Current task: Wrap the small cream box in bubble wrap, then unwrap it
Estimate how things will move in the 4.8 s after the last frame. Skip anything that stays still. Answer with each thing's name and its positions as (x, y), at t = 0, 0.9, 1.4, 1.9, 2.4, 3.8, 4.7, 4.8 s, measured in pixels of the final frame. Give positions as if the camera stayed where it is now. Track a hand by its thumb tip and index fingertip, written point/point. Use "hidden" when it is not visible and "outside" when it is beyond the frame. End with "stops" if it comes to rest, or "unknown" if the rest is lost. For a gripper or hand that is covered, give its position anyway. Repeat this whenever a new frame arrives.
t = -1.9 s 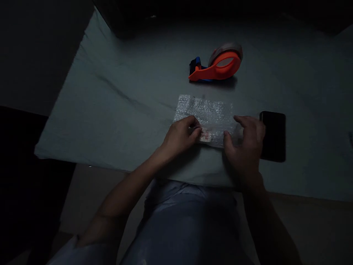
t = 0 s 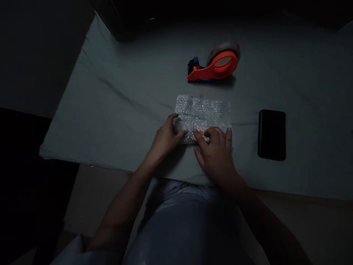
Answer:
clear bubble wrap sheet: (203, 120) (212, 122) (211, 123) (202, 117) (201, 118) (203, 123) (200, 125) (199, 123)
left hand: (185, 131)/(179, 116) (195, 130)/(201, 126) (197, 136)/(202, 134) (201, 137)/(204, 132) (199, 131)/(200, 128) (198, 141)/(203, 134) (205, 153)/(204, 149) (206, 154)/(206, 148)
right hand: (197, 149)/(194, 131) (200, 148)/(197, 134) (225, 141)/(233, 129) (206, 136)/(212, 122) (206, 149)/(197, 132) (202, 150)/(200, 139) (205, 127)/(202, 129) (205, 126)/(201, 129)

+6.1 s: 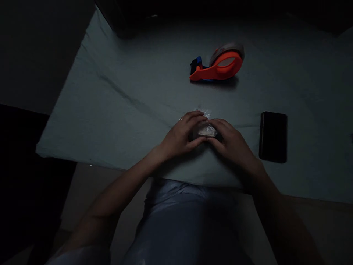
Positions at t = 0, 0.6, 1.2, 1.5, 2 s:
clear bubble wrap sheet: (206, 126) (204, 130) (203, 137) (202, 137) (204, 134)
small cream box: (206, 132) (206, 142) (203, 138) stops
left hand: (205, 138)/(209, 120) (196, 145)/(205, 138) (202, 145)/(203, 133) (201, 146)/(197, 135) (201, 143)/(203, 125)
right hand: (206, 138)/(203, 123) (202, 122)/(204, 115) (204, 126)/(200, 126) (207, 129)/(202, 130) (213, 142)/(198, 138)

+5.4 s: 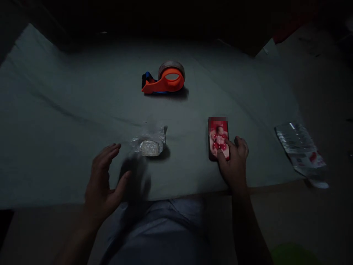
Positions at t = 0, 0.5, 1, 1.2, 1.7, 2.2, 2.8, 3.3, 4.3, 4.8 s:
clear bubble wrap sheet: (151, 142) (151, 142) (151, 142) (151, 142) (149, 136) (151, 136) (155, 142) (151, 140) (147, 152) (149, 150)
small cream box: (150, 149) (150, 149) (150, 149) (150, 149) (151, 151) (152, 151) (153, 150) (153, 150) (154, 149) (190, 145)
right hand: (218, 151)/(222, 140) (220, 154)/(218, 146) (188, 170)/(184, 159) (172, 168)/(172, 150) (154, 160)/(156, 141) (166, 153)/(165, 145) (184, 152)/(175, 138) (176, 154)/(178, 153) (162, 159)/(150, 141) (190, 152)/(191, 138)

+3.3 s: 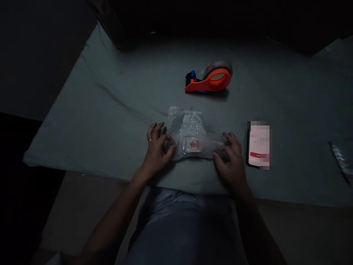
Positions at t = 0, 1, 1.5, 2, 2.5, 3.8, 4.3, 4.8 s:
clear bubble wrap sheet: (191, 135) (185, 147) (187, 144) (191, 145) (187, 144) (200, 131) (196, 132) (198, 151)
small cream box: (192, 145) (194, 145) (230, 146) (219, 143) (193, 146) (191, 145) (193, 149) (197, 171)
left hand: (174, 145)/(172, 142) (201, 188)/(210, 174) (193, 179)/(201, 171) (197, 182)/(205, 173) (196, 184)/(206, 172) (181, 140)/(177, 140) (172, 142)/(170, 144) (175, 166)/(170, 170)
right hand: (215, 153)/(216, 152) (201, 155)/(195, 136) (230, 153)/(234, 139) (220, 153)/(223, 137) (199, 153)/(192, 137) (190, 157)/(187, 143) (193, 156)/(189, 147) (199, 184)/(195, 174)

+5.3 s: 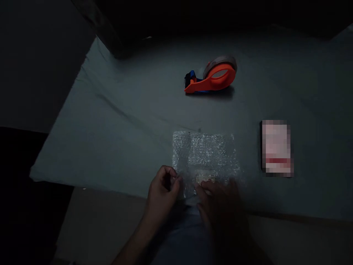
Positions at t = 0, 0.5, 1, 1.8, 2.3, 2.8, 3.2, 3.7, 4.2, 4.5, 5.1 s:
clear bubble wrap sheet: (205, 160) (215, 161) (220, 165) (205, 161) (203, 161) (204, 160) (208, 161) (208, 166) (206, 166) (204, 165) (202, 153)
small cream box: (205, 182) (206, 183) (208, 185) hidden hidden hidden hidden hidden hidden hidden (203, 170)
left hand: (181, 178)/(175, 179) (193, 179)/(196, 175) (201, 194)/(206, 194) (205, 194)/(211, 189) (196, 198)/(204, 194) (196, 195)/(204, 193) (205, 170)/(208, 158) (203, 156)/(207, 150) (203, 151)/(208, 140) (200, 152)/(203, 143) (197, 148)/(188, 133)
right hand: (204, 199)/(195, 187) (207, 200)/(200, 186) (249, 199)/(253, 181) (215, 191)/(220, 168) (209, 204)/(198, 186) unknown

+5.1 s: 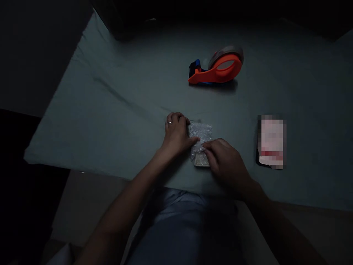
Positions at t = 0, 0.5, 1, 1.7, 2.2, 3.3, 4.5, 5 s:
clear bubble wrap sheet: (201, 144) (202, 144) (203, 143) (200, 149) (199, 148) (190, 146) (200, 143) (202, 134)
small cream box: (202, 159) (203, 157) (206, 147) (203, 152) (200, 150) (191, 150) (198, 153) (198, 153)
left hand: (196, 139)/(189, 123) (195, 134)/(191, 131) (201, 130)/(198, 135) (204, 159)/(205, 139) (200, 160)/(209, 134) (192, 159)/(189, 125) (173, 157)/(181, 142) (184, 140)/(180, 128)
right hand: (206, 150)/(202, 150) (204, 161)/(200, 147) (207, 152)/(201, 137) (214, 143)/(210, 146) (214, 160)/(207, 155) (199, 149)/(190, 147) (225, 164)/(228, 143) (221, 149)/(222, 138)

